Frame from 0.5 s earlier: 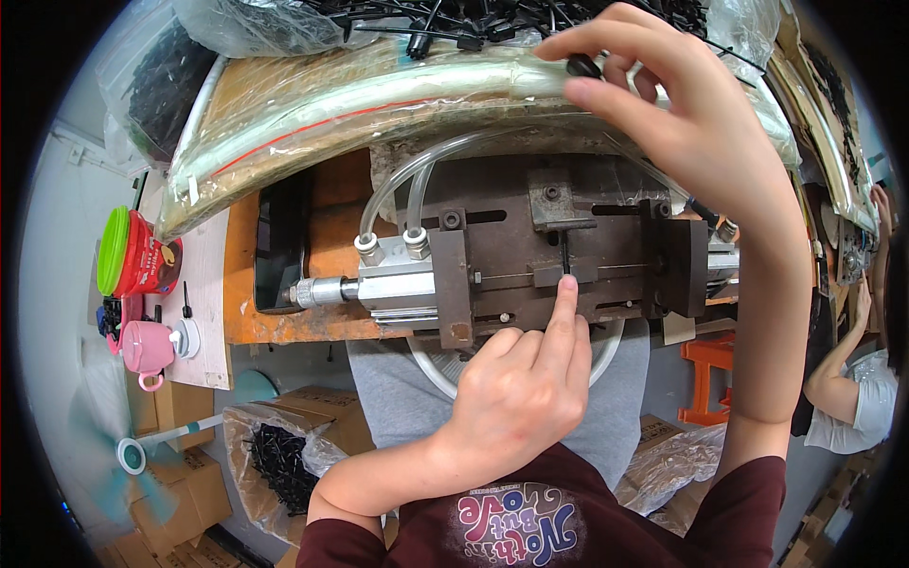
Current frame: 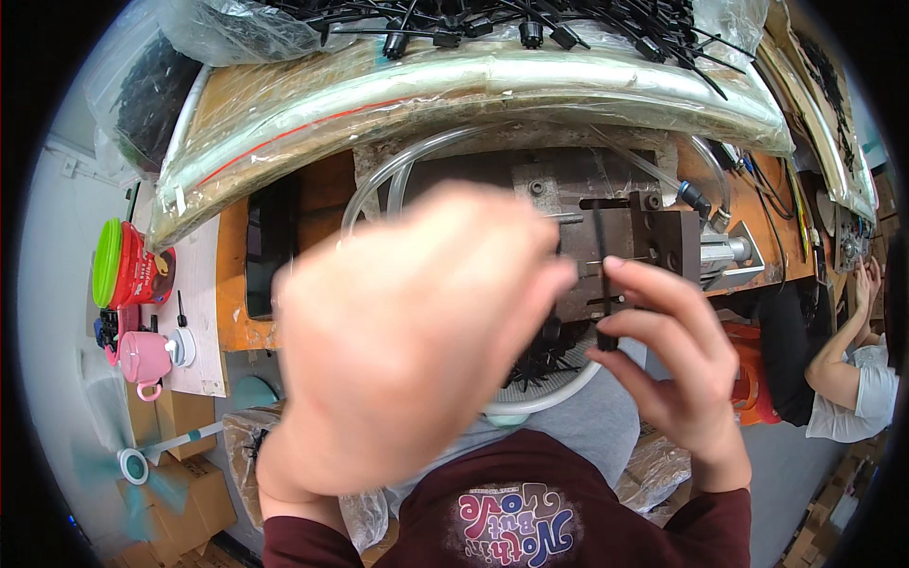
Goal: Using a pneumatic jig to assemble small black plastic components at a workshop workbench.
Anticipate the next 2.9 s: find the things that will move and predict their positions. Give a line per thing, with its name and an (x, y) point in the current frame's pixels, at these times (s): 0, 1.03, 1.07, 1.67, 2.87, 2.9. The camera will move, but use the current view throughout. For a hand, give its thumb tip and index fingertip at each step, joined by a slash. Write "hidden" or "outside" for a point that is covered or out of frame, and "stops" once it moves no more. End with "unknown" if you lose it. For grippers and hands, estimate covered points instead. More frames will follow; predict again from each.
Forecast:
black plastic stem with cap: (605, 291) (544, 195) (540, 214) (553, 254) stops
black plastic stem with cap: (530, 26) (530, 26) (530, 26) (638, 34) (754, 294) (748, 304)
left hand: (543, 276)/(540, 232) (543, 337)/(553, 294) (545, 349)/(553, 310) (558, 351)/(556, 326) stops
right hand: (603, 349)/(614, 321) (573, 45)/(585, 25) (557, 37)/(570, 15) (608, 42)/(607, 29) (735, 297)/(698, 246) (742, 303)/(697, 243)

